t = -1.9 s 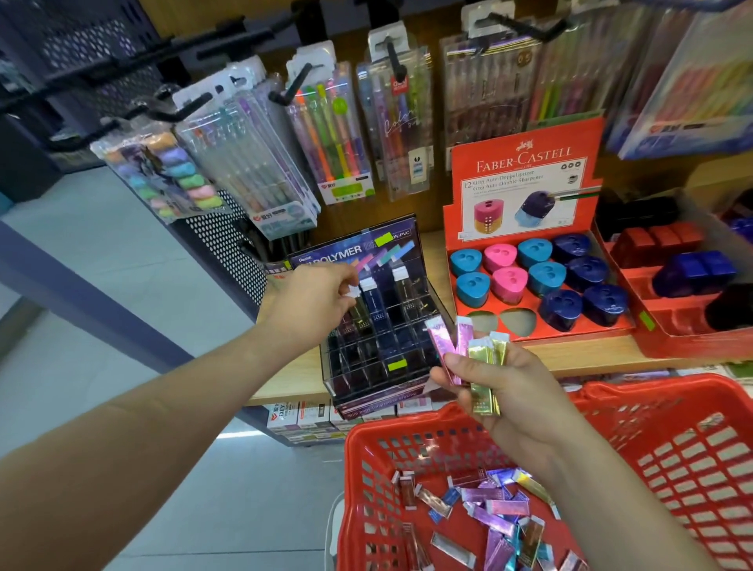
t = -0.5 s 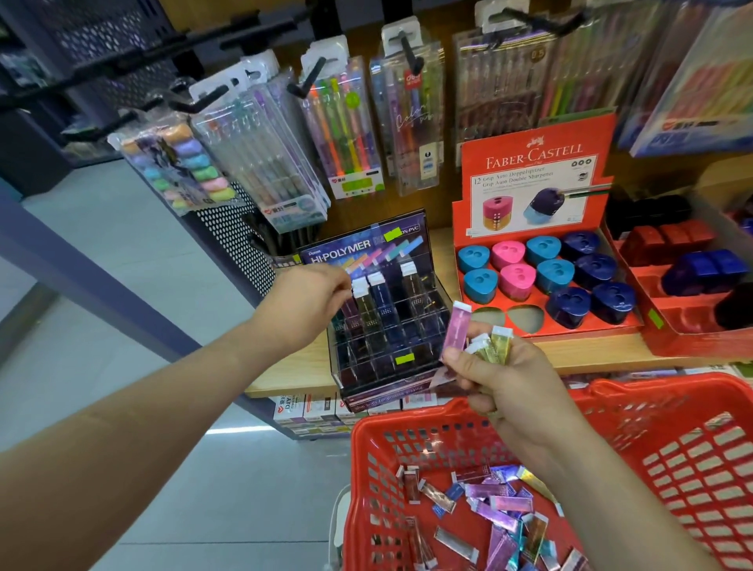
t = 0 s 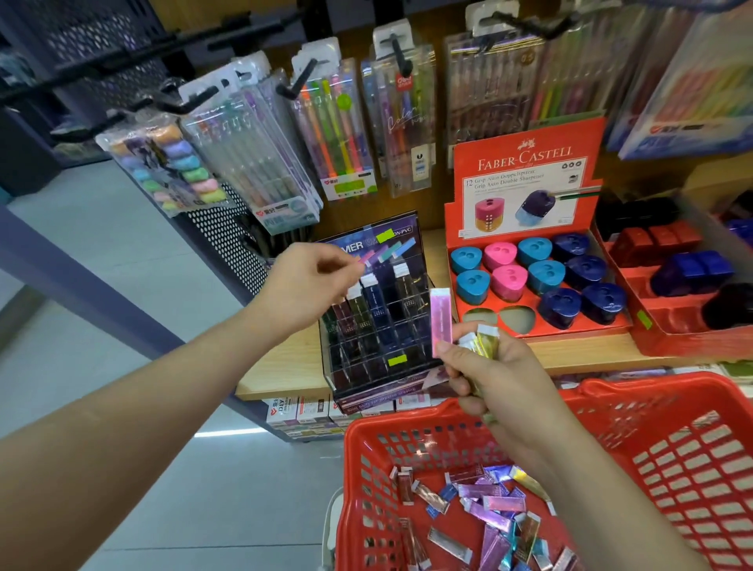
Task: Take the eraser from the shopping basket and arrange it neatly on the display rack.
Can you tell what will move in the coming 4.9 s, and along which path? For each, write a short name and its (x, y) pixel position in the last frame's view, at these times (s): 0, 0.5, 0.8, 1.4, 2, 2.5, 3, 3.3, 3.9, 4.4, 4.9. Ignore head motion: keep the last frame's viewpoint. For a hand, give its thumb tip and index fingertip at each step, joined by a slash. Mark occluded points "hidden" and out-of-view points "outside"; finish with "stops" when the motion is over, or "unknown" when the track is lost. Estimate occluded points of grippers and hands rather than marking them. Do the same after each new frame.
pink eraser: (441, 320) (347, 275) (339, 303) (344, 319) stops
gold eraser: (472, 346) (468, 370) (466, 350) (449, 347) (432, 335) (355, 300) (359, 309) (360, 311) (361, 310) hidden hidden
gold eraser: hidden (485, 370) (481, 362) (471, 356) (481, 344) (464, 345) (456, 352) (451, 345) (384, 280) (357, 302) (360, 304)
gold eraser: hidden hidden hidden hidden hidden (482, 351) (482, 359) (480, 352) (480, 348) (468, 347) (449, 341)
gold eraser: (488, 341) (500, 346) (506, 347) (494, 346) (502, 341) (495, 346) (493, 348) (491, 344) (492, 347) (487, 345) (482, 352)
left hand: (362, 268)/(362, 278) (340, 252)/(338, 251) (335, 280)/(330, 279) (347, 306)/(337, 298) (414, 317)/(416, 311) (343, 276)/(340, 275) (356, 290)/(352, 289) (361, 292)/(355, 286) (369, 263)/(367, 262) (353, 284)/(351, 282) (355, 283)/(353, 280)
right hand: (432, 347)/(440, 344) (452, 351)/(445, 322) (460, 335)/(444, 325) (440, 352)/(445, 335) (443, 339)/(447, 323) (464, 335)/(443, 331) (453, 345)/(450, 342) (449, 344)/(445, 336) (462, 338)/(448, 318) (455, 342)/(442, 322) (441, 336)/(440, 334)

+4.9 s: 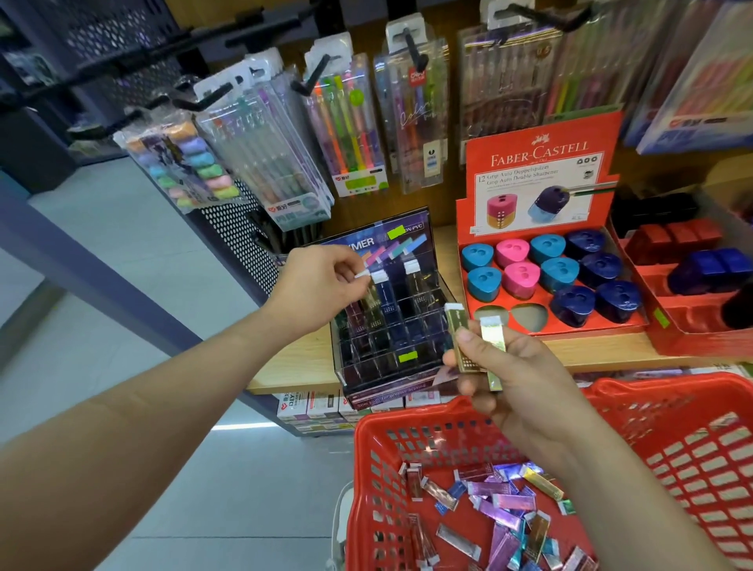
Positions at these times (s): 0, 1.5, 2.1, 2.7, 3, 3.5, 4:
gold eraser: (460, 338) (367, 293) (373, 314) (373, 313) (373, 312) hidden hidden
gold eraser: (494, 350) (492, 348) (459, 337) (446, 326) (393, 279) (373, 316) hidden
left hand: (366, 280)/(363, 276) (358, 272)/(361, 271) (377, 298)/(369, 292) (431, 304)/(429, 310) (375, 257)/(376, 259) (371, 303)/(360, 306) (382, 290)/(363, 285)
right hand: (452, 333)/(451, 331) (475, 337)/(462, 320) (457, 344)/(449, 333) (456, 337)/(452, 327) (467, 332)/(465, 302) (452, 368)/(447, 316) (490, 369)/(473, 326)

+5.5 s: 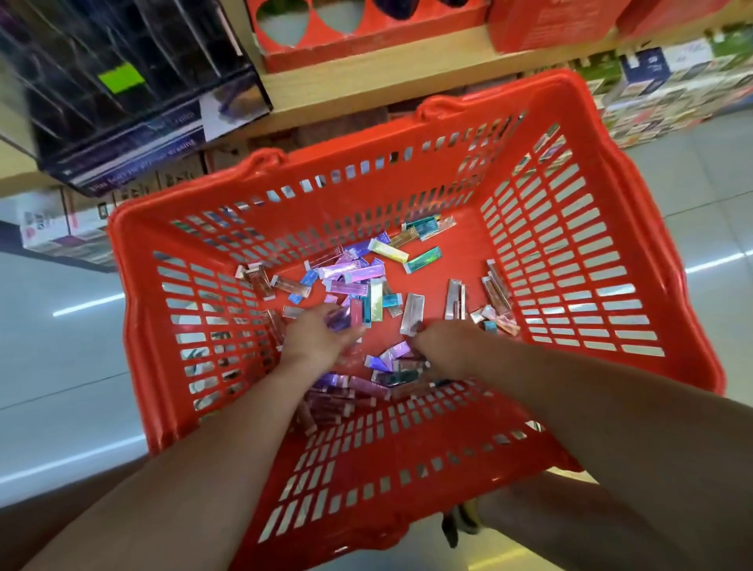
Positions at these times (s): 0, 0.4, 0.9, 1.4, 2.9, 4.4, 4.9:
blue eraser: hidden hidden hidden (345, 248) outside outside outside
blue eraser: hidden hidden hidden hidden (197, 82) outside outside
teal eraser: hidden hidden hidden (407, 239) (196, 12) outside outside
left hand: (366, 324)/(341, 305) (350, 298)/(325, 281) (362, 259)/(366, 241) (314, 96)/(350, 100) outside outside outside
right hand: (417, 376)/(416, 348) (427, 347)/(419, 335) (354, 261)/(344, 269) (312, 181)/(295, 204) (98, 17)/(128, 30) outside outside

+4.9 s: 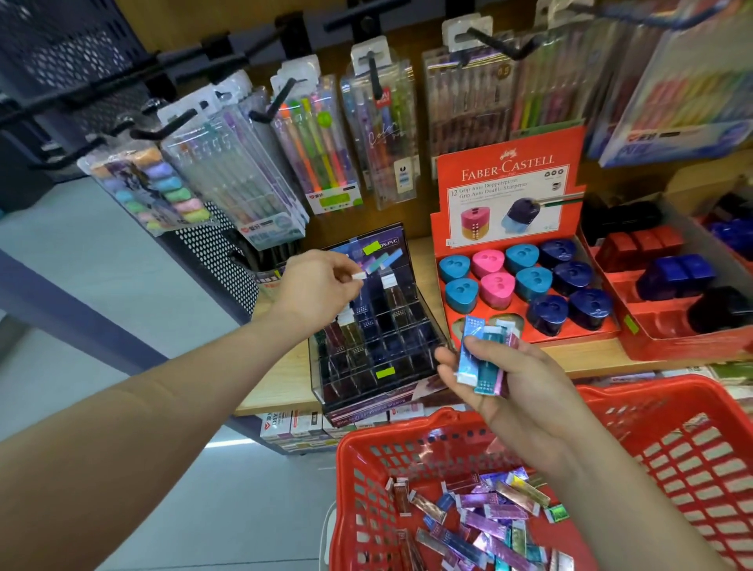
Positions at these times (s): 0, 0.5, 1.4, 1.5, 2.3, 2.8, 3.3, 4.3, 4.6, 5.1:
blue eraser: (364, 297) (366, 310) (364, 312) (363, 313) (363, 313) (363, 313) (363, 313) (363, 313) hidden hidden
blue eraser: (471, 351) (457, 347) (422, 282) (383, 272) (365, 310) (365, 313) stops
teal eraser: (489, 363) (485, 369) (483, 362) (484, 362) (464, 348) (448, 335) (368, 281) (315, 280) (302, 312) (314, 330)
pink eraser: (506, 363) (502, 375) (499, 377) (505, 374) (493, 363) (496, 354) (474, 375) (458, 356) (440, 372) (411, 372)
teal eraser: hidden hidden hidden hidden hidden (504, 336) (491, 362) (494, 364) (469, 381) (450, 385)
left hand: (359, 279)/(356, 272) (359, 290)/(355, 289) (393, 275)/(402, 268) (362, 251)/(373, 245) (362, 289)/(362, 288) (413, 285)/(414, 302) (355, 265)/(357, 262) (301, 262)/(307, 258) (291, 296)/(292, 288) (311, 309)/(307, 301)
right hand: (458, 340)/(449, 331) (451, 346)/(450, 343) (466, 347)/(456, 327) (471, 353)/(456, 334) (453, 342)/(446, 341) (450, 346)/(452, 334) (461, 365)/(446, 342) (455, 344)/(442, 343) (434, 375)/(429, 368) (406, 386)/(407, 370)

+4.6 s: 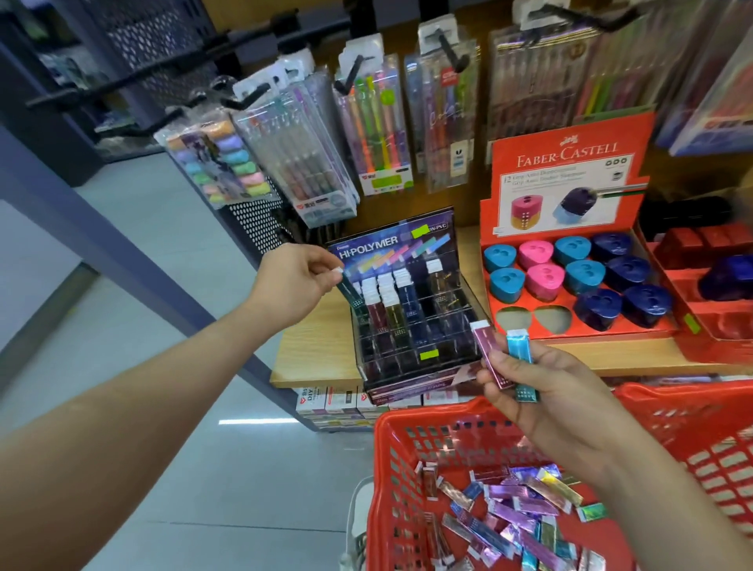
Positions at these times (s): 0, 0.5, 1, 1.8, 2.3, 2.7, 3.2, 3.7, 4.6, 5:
teal eraser: (348, 291) (357, 309) hidden hidden hidden hidden hidden hidden hidden hidden
pink eraser: (492, 354) (462, 353) (451, 339) (369, 305) (375, 314) stops
teal eraser: (521, 365) (501, 368) (510, 355) (486, 350) (473, 330) (469, 330) (439, 316) (350, 301) (356, 309) (359, 313)
left hand: (339, 274)/(339, 267) (356, 288)/(351, 281) (406, 298)/(414, 306) (362, 290)/(362, 281) (373, 297)/(370, 291) (376, 305)/(373, 290) (417, 292)/(419, 288) (343, 281)/(341, 281) (350, 258)/(364, 256) (506, 450)/(511, 452)
right hand: (484, 357)/(480, 349) (456, 365)/(457, 350) (459, 353)/(462, 347) (488, 336)/(475, 361) (478, 348)/(478, 350) (482, 353)/(480, 339) (455, 341)/(456, 325) (476, 361)/(479, 312) (553, 368)/(528, 354) outside/(722, 534)

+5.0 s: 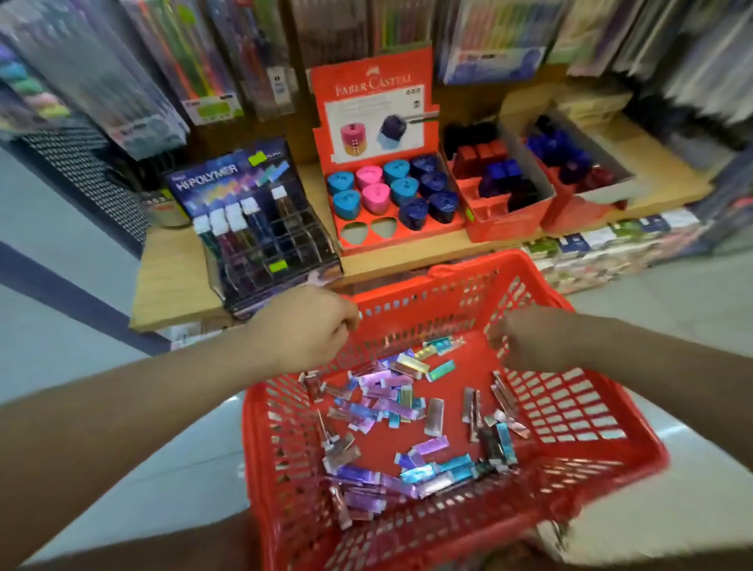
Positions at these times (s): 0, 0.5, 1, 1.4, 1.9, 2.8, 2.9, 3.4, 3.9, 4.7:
bunch of colorful erasers: hidden (403, 401) (390, 412) (425, 413) (422, 391) (393, 357) (386, 354) (373, 356) (357, 332) (328, 270)
pink eraser: hidden hidden hidden hidden (421, 368) (397, 311) (385, 310) (359, 299) (313, 256) (197, 212)
left hand: (342, 323)/(351, 327) (368, 445)/(356, 385) (369, 434)/(362, 398) (380, 408)/(374, 398) (402, 378)/(408, 401) (365, 330)/(359, 310) (360, 321)/(359, 309) (309, 281)/(324, 283) (288, 263)/(310, 273) (177, 199)/(175, 202)
right hand: (500, 359)/(490, 350) (465, 440)/(458, 385) (396, 426)/(390, 390) (411, 403)/(421, 395) (410, 386)/(406, 387) (373, 339)/(368, 343) (363, 342)/(359, 339) (352, 343)/(326, 327) (305, 320)/(307, 304) (295, 270)/(299, 266)

